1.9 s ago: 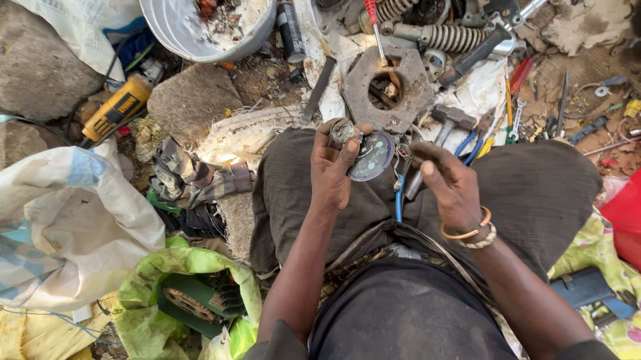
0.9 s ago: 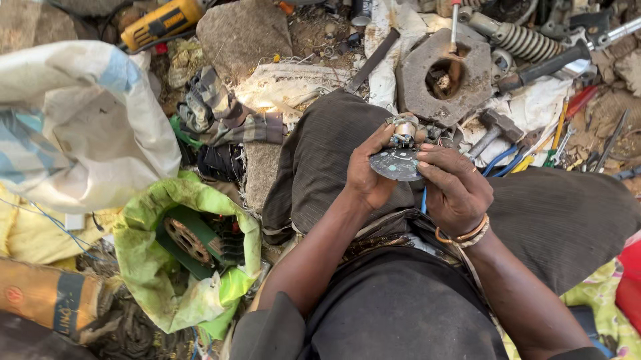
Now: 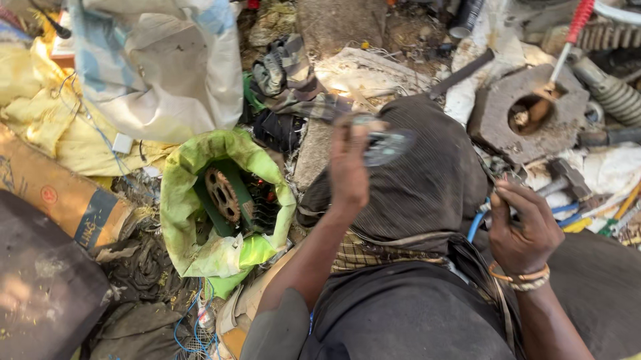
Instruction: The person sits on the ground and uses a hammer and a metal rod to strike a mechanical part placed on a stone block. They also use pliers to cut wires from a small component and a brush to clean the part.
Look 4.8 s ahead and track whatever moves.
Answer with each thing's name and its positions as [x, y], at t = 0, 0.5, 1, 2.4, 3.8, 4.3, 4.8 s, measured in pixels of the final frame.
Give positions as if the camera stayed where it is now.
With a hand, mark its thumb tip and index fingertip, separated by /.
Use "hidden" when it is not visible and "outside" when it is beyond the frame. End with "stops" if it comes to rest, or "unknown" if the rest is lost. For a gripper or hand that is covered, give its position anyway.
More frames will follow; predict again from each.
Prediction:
round gauge with dark dial: [381, 143] [132, 240] hidden hidden hidden hidden hidden
wire bundle with connectors: hidden hidden hidden [559, 229] [179, 33] [187, 67] [217, 49]
blue-handled pliers: [481, 218] [488, 210] [475, 206] [555, 269] [608, 205] stops
left hand: [359, 132]/[364, 118] [128, 263]/[84, 264] [288, 218]/[277, 217] [526, 196]/[542, 189] [197, 87]/[206, 77] [188, 62]/[194, 55] [294, 83]/[291, 58]
right hand: [495, 191]/[502, 193] [509, 169]/[515, 170] [491, 184]/[496, 185] [639, 255]/outside [437, 192]/[430, 145] [479, 189]/[469, 174] [517, 162]/[518, 164]

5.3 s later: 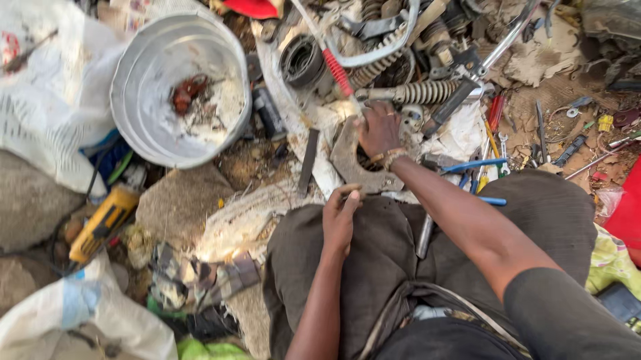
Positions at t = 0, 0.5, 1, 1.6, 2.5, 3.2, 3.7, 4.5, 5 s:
long metal rod with red grip: [337, 72] [337, 72] [337, 72] [337, 72] [337, 72] [379, 218] [237, 249] [247, 242] [250, 237]
curved silver grab rail: [386, 50] [388, 63] [421, 53] hidden hidden hidden hidden hidden hidden
dark flat metal lever: [376, 27] [376, 27] [376, 27] [376, 27] [376, 27] [376, 27] [376, 27] [342, 43] [346, 22]
left hand: [358, 193]/[361, 186] [357, 191]/[358, 187] [338, 194]/[339, 186] [305, 187]/[312, 181] [308, 187]/[316, 181] [335, 185]/[338, 161] [324, 165]/[314, 157] [328, 187]/[321, 194] [333, 186]/[326, 193]
right hand: [359, 116]/[364, 105] [377, 69]/[377, 72] [447, 94]/[438, 91] outside [353, 129]/[364, 117] [390, 220]/[391, 205] [405, 212]/[414, 194] [361, 31]/outside outside

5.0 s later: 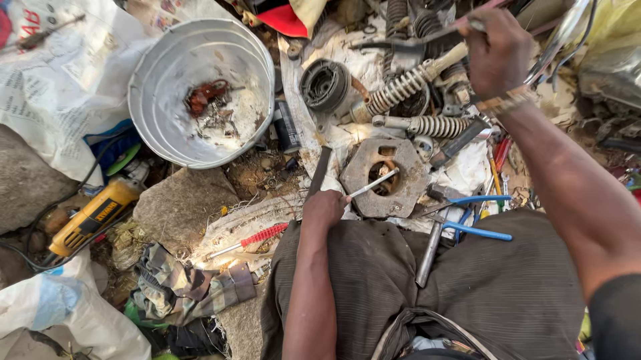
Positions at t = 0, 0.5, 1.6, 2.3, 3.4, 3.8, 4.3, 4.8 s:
metal-handled hammer: [435, 237] [435, 237] [435, 237] [482, 226] [421, 179] [416, 153] [407, 158] [412, 196]
long metal rod with red grip: [263, 235] [263, 236] [262, 234] [257, 240] [235, 236] [234, 239] [236, 238] [241, 243]
dark flat metal lever: [411, 43] outside hidden hidden hidden hidden hidden hidden
left hand: [350, 199]/[340, 205] [350, 199]/[342, 202] [345, 187]/[338, 188] [331, 189]/[323, 187] [315, 194]/[318, 195] [319, 194]/[318, 194] [314, 194]/[318, 192] [319, 197]/[319, 193]
right hand: [463, 30]/[468, 33] [387, 79]/[388, 66] [451, 226]/[460, 223] [459, 223]/[458, 221] [411, 208]/[414, 205] [405, 184]/[412, 177] [400, 189]/[408, 183] [410, 212]/[417, 223]

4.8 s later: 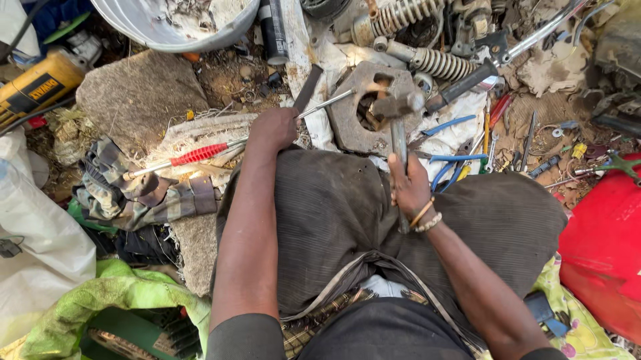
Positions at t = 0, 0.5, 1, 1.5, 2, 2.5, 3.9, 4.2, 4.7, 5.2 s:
metal-handled hammer: [398, 132] [391, 100] [376, 104] [378, 95] [417, 157] stops
long metal rod with red grip: [198, 154] [190, 145] [189, 143] [188, 142] [192, 136] [201, 141] [206, 144] stops
left hand: [296, 120]/[296, 116] [293, 112]/[295, 108] [290, 113]/[297, 108] [291, 113]/[295, 108] [296, 112]/[296, 111] [297, 113]/[293, 112] [337, 177]/[334, 168] [336, 176]/[332, 167] [327, 170]/[328, 153] [321, 170]/[329, 158]
right hand: [391, 151]/[395, 164] [383, 130]/[389, 138] [379, 130]/[390, 132] [375, 122]/[382, 130] [415, 167]/[405, 179] [356, 185]/[354, 170] [346, 176]/[342, 162] [353, 192]/[348, 182] [345, 183]/[350, 173] [347, 183]/[350, 173]

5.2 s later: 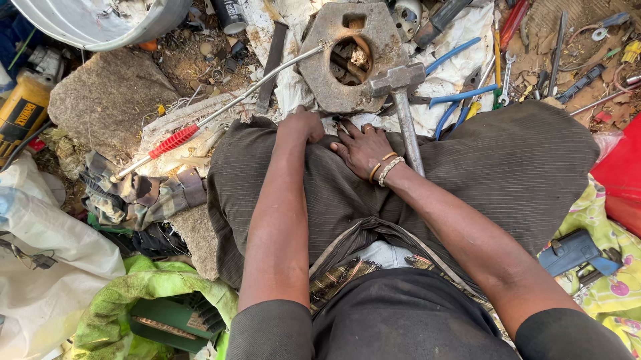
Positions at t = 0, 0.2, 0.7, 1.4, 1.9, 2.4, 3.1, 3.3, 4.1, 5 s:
long metal rod with red grip: [173, 141] [173, 141] [173, 141] [173, 141] [173, 141] [173, 141] [173, 141] [173, 141] [171, 135] [166, 130]
left hand: [307, 137]/[316, 122] [310, 137]/[330, 121] [319, 133]/[326, 118] [331, 143]/[325, 125] [332, 132]/[331, 125] [333, 135]/[328, 127] [329, 151]/[333, 115] [314, 136]/[325, 100] [296, 59]/[295, 39] [288, 38]/[287, 36]
right hand: [334, 147]/[339, 135] [333, 146]/[341, 135] [335, 148]/[343, 136] [336, 149]/[342, 133] [342, 153]/[343, 136] [343, 155]/[340, 130] [347, 137]/[344, 127] [351, 134]/[354, 138] [343, 60]/[344, 61] [342, 20]/[346, 19]

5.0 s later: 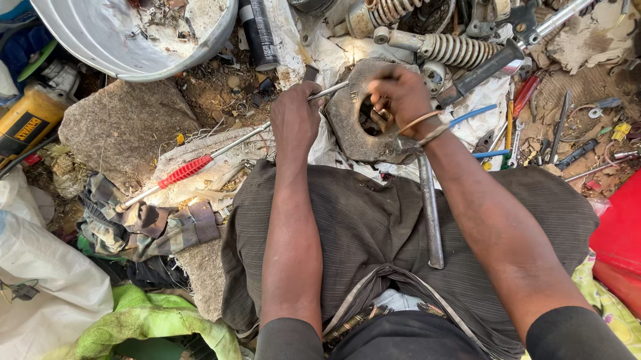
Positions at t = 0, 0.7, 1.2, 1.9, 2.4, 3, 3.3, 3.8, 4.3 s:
metal-handled hammer: [427, 185] [427, 185] [427, 185] [427, 185] [427, 185] [431, 179] [424, 152] [390, 98] [382, 90]
long metal rod with red grip: [185, 171] [184, 173] [192, 175] [197, 193] [323, 134] [320, 110] stops
left hand: [320, 96]/[319, 94] [319, 101]/[319, 95] [312, 142]/[303, 138] [310, 123]/[318, 110] [201, 140]/[213, 152] [319, 120]/[309, 109] [313, 121]/[307, 117] [307, 119]/[309, 116] [306, 116]/[308, 113]
right hand: [374, 87]/[376, 86] [383, 96]/[377, 97] [333, 106]/[332, 85] [426, 178]/[411, 168] [390, 132]/[384, 127] [405, 164]/[434, 148] [415, 164]/[417, 165] [399, 117]/[414, 88] [397, 114]/[407, 98]

